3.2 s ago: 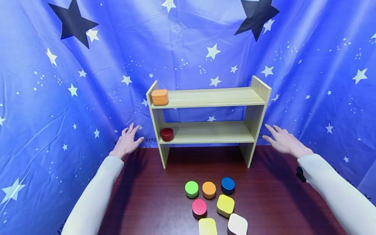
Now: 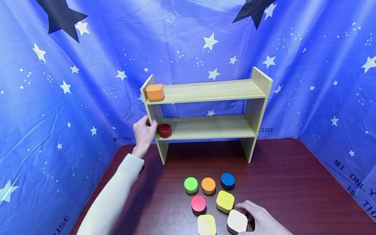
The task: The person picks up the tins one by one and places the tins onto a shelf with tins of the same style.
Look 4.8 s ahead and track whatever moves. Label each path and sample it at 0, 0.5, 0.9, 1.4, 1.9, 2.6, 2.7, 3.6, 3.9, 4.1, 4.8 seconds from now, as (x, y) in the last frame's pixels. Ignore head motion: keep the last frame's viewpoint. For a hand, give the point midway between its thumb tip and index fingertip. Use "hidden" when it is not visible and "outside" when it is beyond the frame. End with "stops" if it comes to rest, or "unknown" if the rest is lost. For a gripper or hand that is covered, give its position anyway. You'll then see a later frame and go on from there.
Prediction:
silver-gray square tin: (237, 222) (237, 222) (237, 220) (233, 205) (216, 184) (196, 150) (195, 147) (184, 106) (181, 100) (181, 96) (177, 92)
right hand: (239, 223) (237, 225) (237, 222) (235, 208) (219, 187) (198, 150) (197, 147) (186, 104) (184, 97) (183, 94) (179, 88)

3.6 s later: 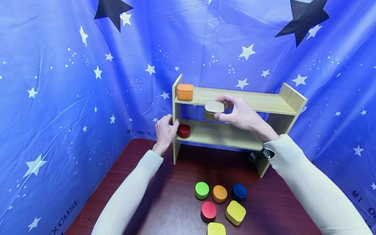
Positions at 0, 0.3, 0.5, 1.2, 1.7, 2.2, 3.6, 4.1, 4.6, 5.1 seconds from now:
silver-gray square tin: (214, 110) (212, 103) (211, 100) (207, 95) stops
right hand: (217, 108) (215, 101) (214, 98) (210, 92) (213, 91) (223, 96) (243, 157) (244, 174) (245, 190) (249, 202)

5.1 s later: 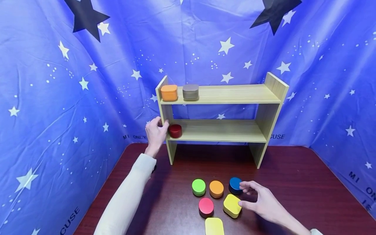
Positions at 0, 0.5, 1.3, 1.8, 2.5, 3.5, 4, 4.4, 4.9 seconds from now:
yellow square tin: (232, 206) (232, 206) (232, 205) (232, 205) (232, 205) (232, 204) (230, 197) (228, 186) (226, 172)
right hand: (242, 195) (240, 202) (235, 208) (235, 208) (235, 208) (235, 205) (232, 198) (231, 188) (230, 172)

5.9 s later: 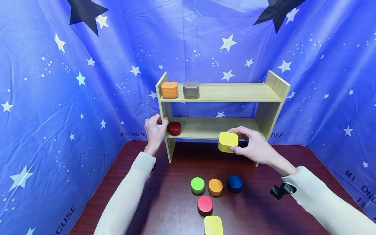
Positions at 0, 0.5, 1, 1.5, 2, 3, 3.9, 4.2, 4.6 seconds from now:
yellow square tin: (228, 142) (227, 123) (225, 106) (223, 96) (221, 90) (217, 90) stops
right hand: (232, 141) (231, 121) (230, 103) (227, 92) (224, 86) (223, 84) (236, 90) (239, 93) (242, 103)

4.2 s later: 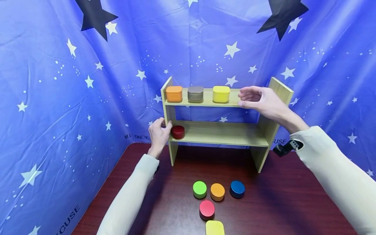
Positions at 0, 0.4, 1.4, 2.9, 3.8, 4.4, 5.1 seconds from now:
right hand: (242, 98) (245, 108) (238, 148) (224, 213) (219, 228) (219, 233) (221, 230)

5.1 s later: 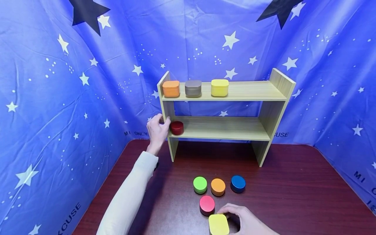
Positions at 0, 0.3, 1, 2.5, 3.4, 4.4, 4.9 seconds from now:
yellow square tin: (219, 225) (220, 218) (224, 198) (243, 150) (252, 113) (252, 91) (249, 89)
right hand: (222, 227) (224, 221) (229, 200) (248, 149) (258, 110) (258, 87) (256, 84)

